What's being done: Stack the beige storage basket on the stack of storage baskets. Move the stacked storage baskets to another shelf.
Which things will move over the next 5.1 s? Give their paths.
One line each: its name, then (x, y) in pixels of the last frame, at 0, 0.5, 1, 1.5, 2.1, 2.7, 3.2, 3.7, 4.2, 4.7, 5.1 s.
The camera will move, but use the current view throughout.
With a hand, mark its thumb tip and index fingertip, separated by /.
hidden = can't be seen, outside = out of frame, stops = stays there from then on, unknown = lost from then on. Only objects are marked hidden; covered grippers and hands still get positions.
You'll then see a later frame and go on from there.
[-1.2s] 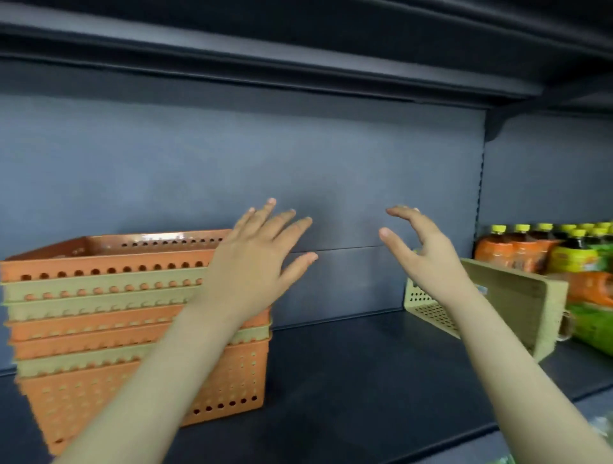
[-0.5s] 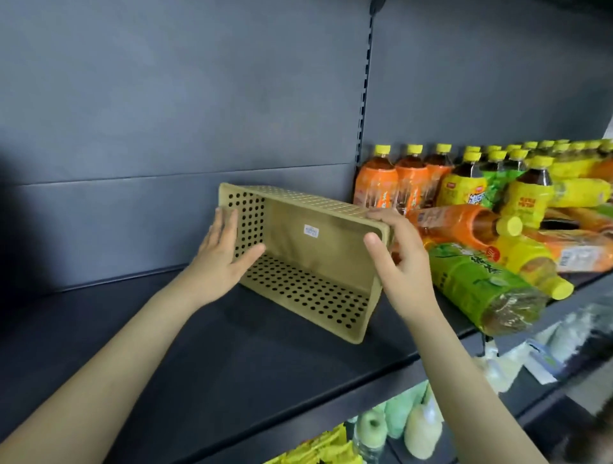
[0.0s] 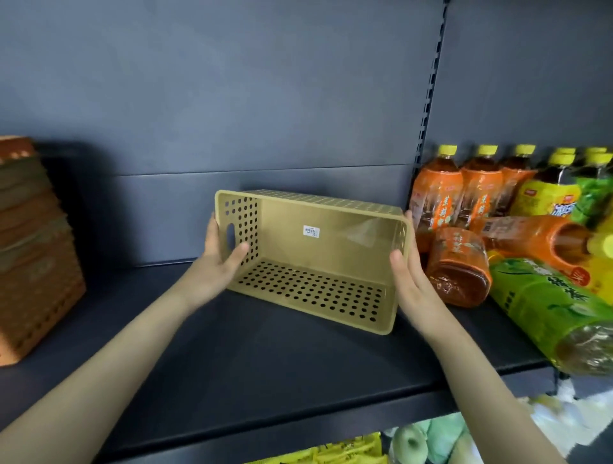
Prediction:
beige perforated storage basket: (312, 258) (110, 70) hidden outside outside outside outside outside hidden hidden hidden
stack of orange and beige baskets: (31, 254) (31, 254) (31, 254) (31, 254) (31, 254) (31, 254) (21, 259) outside outside hidden hidden
left hand: (256, 238)/(230, 204) (68, 57)/(17, 11) outside outside outside outside outside outside unknown
right hand: (388, 246)/(404, 209) (330, 99)/(283, 94) outside outside outside outside outside outside outside unknown

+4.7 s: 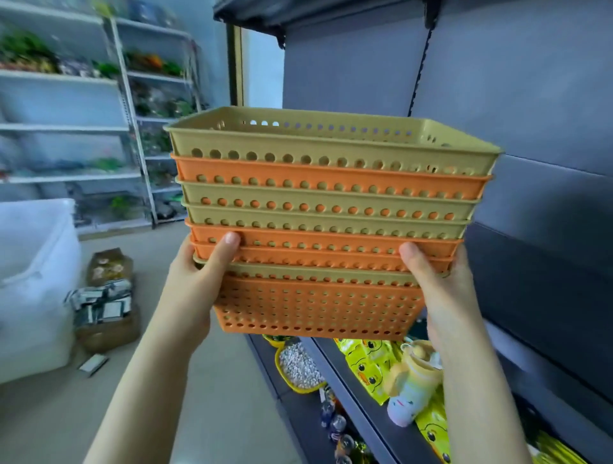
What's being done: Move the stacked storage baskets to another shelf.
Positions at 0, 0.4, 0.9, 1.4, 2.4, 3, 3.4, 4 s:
beige perforated storage basket: (330, 142) (168, 132) (144, 126) (161, 105) (217, 83) (237, 85) (248, 86) (273, 89)
stack of orange and beige baskets: (326, 239) (179, 211) (155, 182) (171, 143) (217, 111) (235, 110) (244, 111) (268, 114)
left hand: (236, 234)/(235, 229) (86, 205)/(98, 200) (99, 174)/(103, 177) (132, 141)/(133, 143) (195, 106)/(203, 108) (225, 103)/(234, 104) (237, 104)/(245, 105) (259, 106)/(266, 108)
right hand: (404, 253)/(419, 224) (232, 210)/(251, 191) (184, 171)/(204, 163) (192, 133)/(203, 130) (227, 109)/(238, 106) (234, 105)/(248, 105) (240, 105)/(257, 108) (269, 108)/(283, 111)

